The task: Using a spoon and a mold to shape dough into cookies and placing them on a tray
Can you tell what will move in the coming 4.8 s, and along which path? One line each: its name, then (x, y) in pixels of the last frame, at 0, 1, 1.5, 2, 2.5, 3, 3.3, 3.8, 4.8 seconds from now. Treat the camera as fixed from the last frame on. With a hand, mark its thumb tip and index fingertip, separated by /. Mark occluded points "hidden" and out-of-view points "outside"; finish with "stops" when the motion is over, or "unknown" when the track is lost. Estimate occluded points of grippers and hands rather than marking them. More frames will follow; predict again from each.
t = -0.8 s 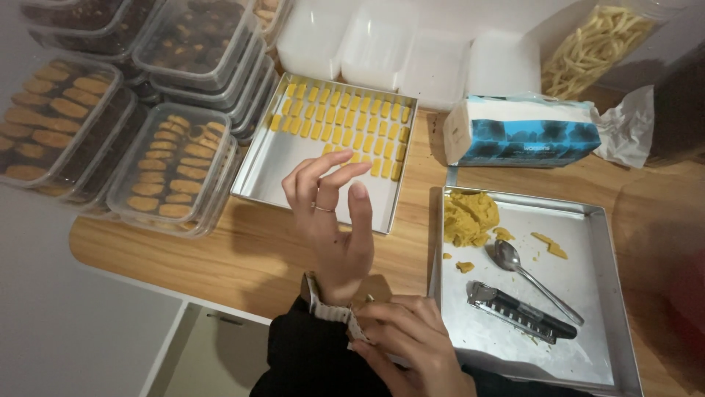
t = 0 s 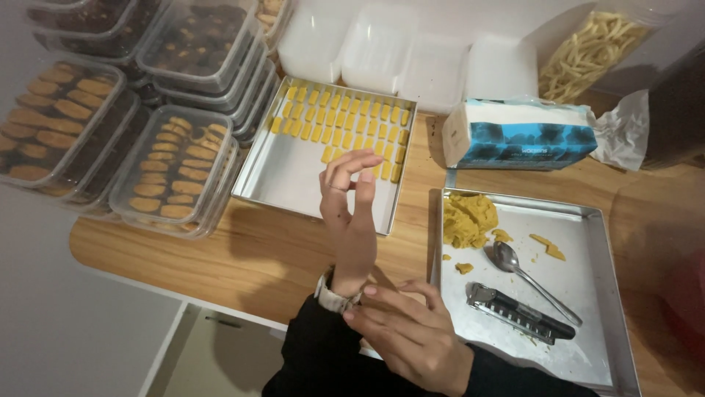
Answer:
smartwatch with beige strap: (323, 287) (330, 275) (325, 255) (329, 246) (335, 244) (325, 240) (323, 237) (335, 240) (348, 255)
left hand: (367, 172)/(383, 163) (366, 164)/(377, 153) (409, 152)/(415, 139) (416, 149)/(432, 131) (420, 135)/(434, 129) (406, 133)/(420, 127) (416, 129)/(427, 120) (435, 122)/(445, 111) (486, 142)/(495, 129)
right hand: (366, 332)/(349, 316) (366, 313)/(363, 297) (368, 286)/(370, 280) (380, 296)/(373, 287) (379, 322)/(372, 291) (385, 356)/(350, 290) (383, 298)/(365, 274) (365, 276)/(381, 251) (395, 284)/(389, 271)

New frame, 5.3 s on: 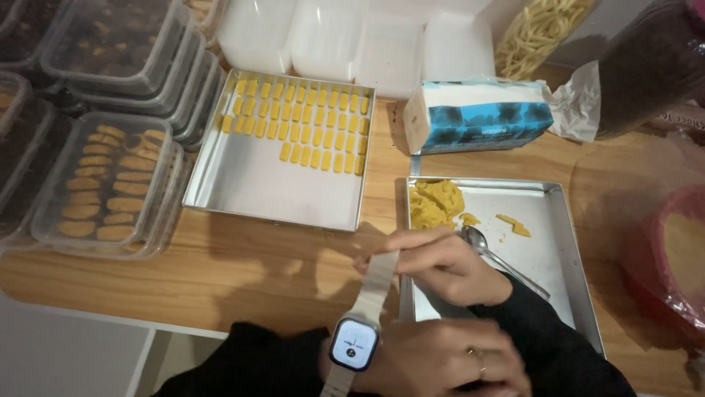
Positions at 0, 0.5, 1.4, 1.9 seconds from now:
smartwatch with beige strap: (354, 343) (323, 263) (76, 133) (64, 181)
left hand: (508, 395)/(527, 389) (291, 273)/(289, 216) outside (16, 229)/(14, 211)
right hand: (402, 265)/(383, 273) (384, 242)/(354, 222) (401, 210)/(373, 182) (422, 206)/(395, 189)

